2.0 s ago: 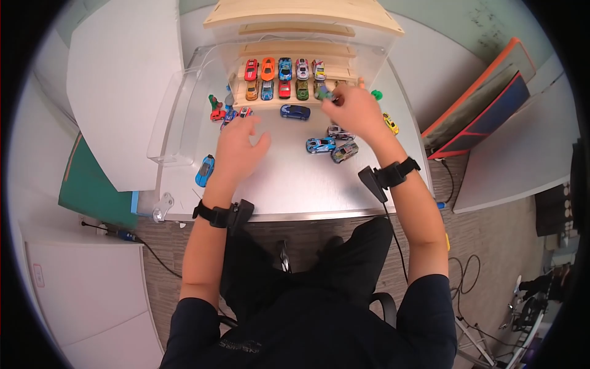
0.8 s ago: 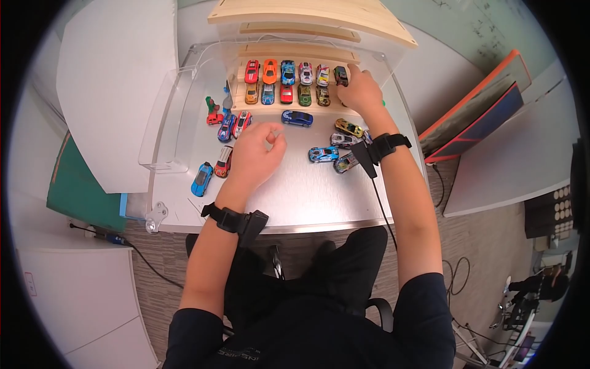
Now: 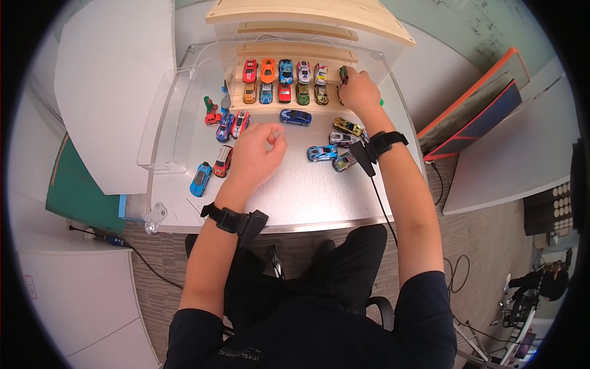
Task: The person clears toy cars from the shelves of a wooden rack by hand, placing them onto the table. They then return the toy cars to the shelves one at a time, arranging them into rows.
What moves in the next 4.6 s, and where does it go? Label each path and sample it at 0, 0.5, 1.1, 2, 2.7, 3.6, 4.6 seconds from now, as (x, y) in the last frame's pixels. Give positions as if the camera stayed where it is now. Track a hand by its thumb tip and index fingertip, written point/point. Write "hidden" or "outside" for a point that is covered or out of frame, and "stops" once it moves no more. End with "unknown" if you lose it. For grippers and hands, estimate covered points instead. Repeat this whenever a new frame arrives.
left hand: (281, 138)/(278, 131) (281, 138)/(279, 132) (283, 140)/(281, 133) (283, 139)/(282, 133) (283, 141)/(282, 135) (283, 142)/(281, 135) (270, 132)/(267, 123)
right hand: (345, 88)/(347, 74) (320, 85)/(321, 66) (326, 82)/(325, 66) (321, 102)/(333, 105) (303, 83)/(310, 68) (290, 86)/(295, 66) (294, 88)/(301, 73)

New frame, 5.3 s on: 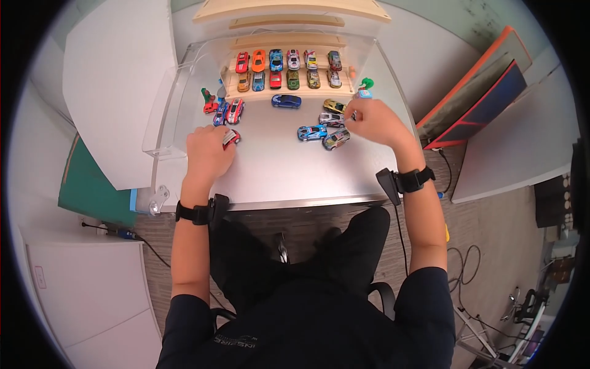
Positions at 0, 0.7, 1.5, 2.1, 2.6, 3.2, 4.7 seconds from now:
red toy car with pale roof and dark windows: (230, 139) (264, 105) (252, 64) (245, 39) stops
grey patterned toy car: (336, 139) (334, 115) (289, 34) (277, 38) (264, 39) (259, 38) (260, 37)
sky blue toy car with dark roof: (202, 163) (202, 163) (202, 163) (202, 163) (202, 163) (202, 163) (243, 101)
red and white striped toy car: (235, 111) (235, 111) (235, 111) (235, 111) (235, 111) (235, 111) (285, 73)
left hand: (227, 144)/(224, 132) (259, 116)/(261, 100) (254, 36)/(243, 39) (251, 41)/(241, 33) (245, 74)/(241, 65) (209, 99)/(208, 86) (248, 105)/(240, 89)
right hand: (351, 122)/(349, 116) (344, 124)/(346, 114) (303, 39)/(299, 29) (284, 42)/(283, 27) (263, 42)/(269, 35) (256, 47)/(260, 30) (283, 88)/(292, 70)

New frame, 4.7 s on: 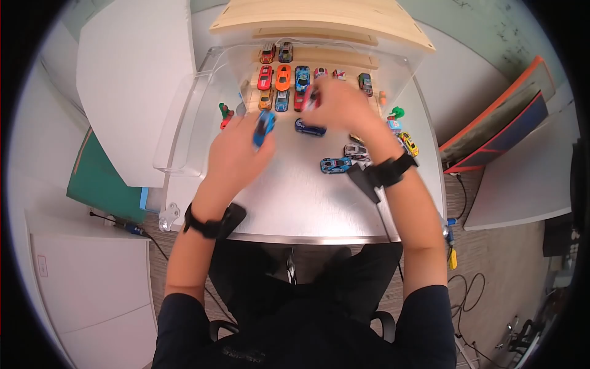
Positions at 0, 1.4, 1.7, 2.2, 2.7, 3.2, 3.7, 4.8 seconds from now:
sky blue toy car with dark roof: (264, 128) (303, 54) stops
red and white striped toy car: (312, 98) (322, 54) stops
light blue patterned toy race car: (336, 165) (336, 165) (336, 165) (336, 165) (336, 165) (336, 165) (325, 154) (316, 132)
gold and black toy car: (363, 136) (363, 136) (363, 136) (363, 136) (363, 136) (367, 138) (367, 138) (340, 55)
left hand: (269, 136)/(261, 115) (300, 62)/(297, 46) (301, 63)/(299, 47) (299, 65)/(295, 53) (341, 161)/(340, 147) (332, 172)/(334, 158) (320, 161)/(318, 150) (315, 143)/(308, 125)
right hand: (309, 116)/(320, 95) (320, 67)/(325, 49) (318, 67)/(323, 50) (345, 58)/(347, 44) (390, 124)/(391, 124) (381, 148)/(379, 137) (374, 148)/(377, 137) (328, 60)/(350, 66)

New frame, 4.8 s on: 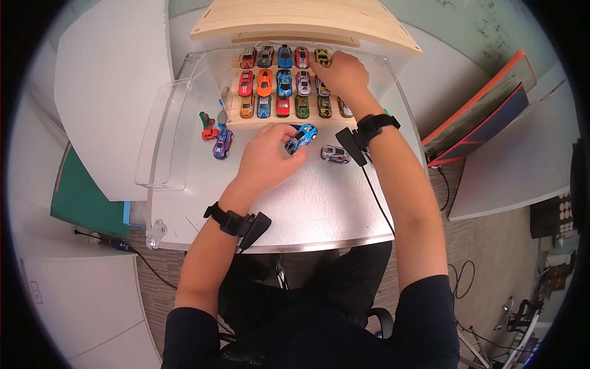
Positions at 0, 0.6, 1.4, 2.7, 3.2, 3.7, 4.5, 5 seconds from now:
light blue patterned toy race car: (301, 137) (333, 82) hidden (346, 56) (347, 57) (346, 63) (347, 63) (339, 63)
left hand: (302, 149)/(293, 132) (343, 89)/(328, 79) (367, 69)/(342, 63) (360, 64)/(337, 56) (357, 65)/(348, 49) (346, 63)/(349, 55) (361, 71)/(345, 57) (351, 71)/(353, 54)
right hand: (311, 63)/(333, 68) (382, 111)/(378, 110) (406, 115)/(400, 115) unknown

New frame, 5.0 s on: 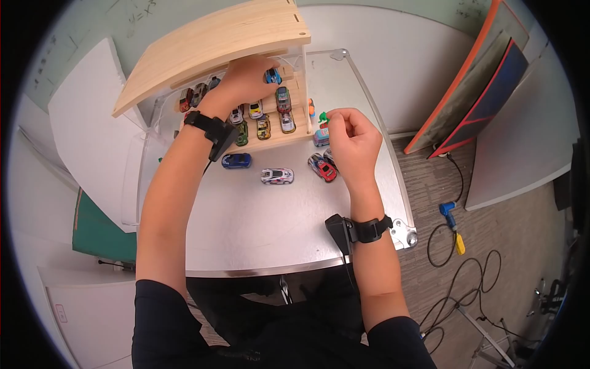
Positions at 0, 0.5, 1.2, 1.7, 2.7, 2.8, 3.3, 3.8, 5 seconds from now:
left hand: (274, 85)/(275, 64) (275, 82)/(277, 60) (267, 83)/(267, 58) (191, 135)/(193, 128) (203, 146)/(206, 141) (204, 146)/(207, 141) (209, 147)/(212, 140) (210, 148)/(213, 143) (231, 178)/(220, 169)
right hand: (335, 115)/(329, 119) (334, 115)/(328, 120) (331, 117)/(325, 121) (278, 124)/(289, 114) (273, 112)/(288, 113) (273, 116)/(290, 114) (278, 132)/(294, 133) (276, 134)/(293, 134) (329, 160)/(353, 150)

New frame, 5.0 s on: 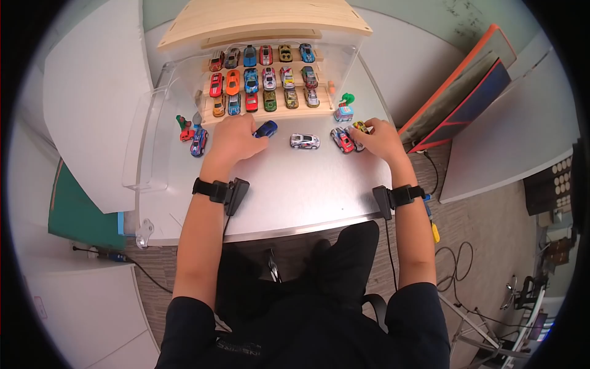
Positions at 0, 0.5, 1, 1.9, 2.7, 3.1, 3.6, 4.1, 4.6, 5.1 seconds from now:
dark blue toy car: (265, 130) (263, 134) (267, 135) (252, 141) stops
white toy car with purple markings: (304, 141) (297, 136) (268, 137) stops
red toy race car with blue and white markings: (342, 140) (341, 140) (341, 140) (282, 136) stops
white and silver toy race car: (355, 138) (355, 138) (352, 138) (296, 135) stops
yellow toy car: (362, 128) (365, 135) (362, 131) (308, 134) stops
blue and purple toy car with red markings: (199, 141) (199, 141) (199, 141) hidden (216, 140) (234, 140) stops
left hand: (263, 138)/(250, 129) (265, 146)/(247, 144) (276, 145)/(252, 150) (224, 138)/(211, 139) (218, 150)/(207, 143) (241, 149)/(226, 144) (234, 140)/(225, 133) (235, 143)/(230, 132) (235, 138)/(231, 129) (234, 134)/(230, 128)
right hand: (353, 131)/(368, 127) (296, 144)/(309, 134) (356, 130)/(376, 129) (305, 121)/(324, 128) (311, 119)/(325, 127) (311, 120)/(325, 127) (315, 119)/(324, 127) (310, 131)/(318, 135) (312, 132)/(319, 136) (315, 132)/(319, 137)

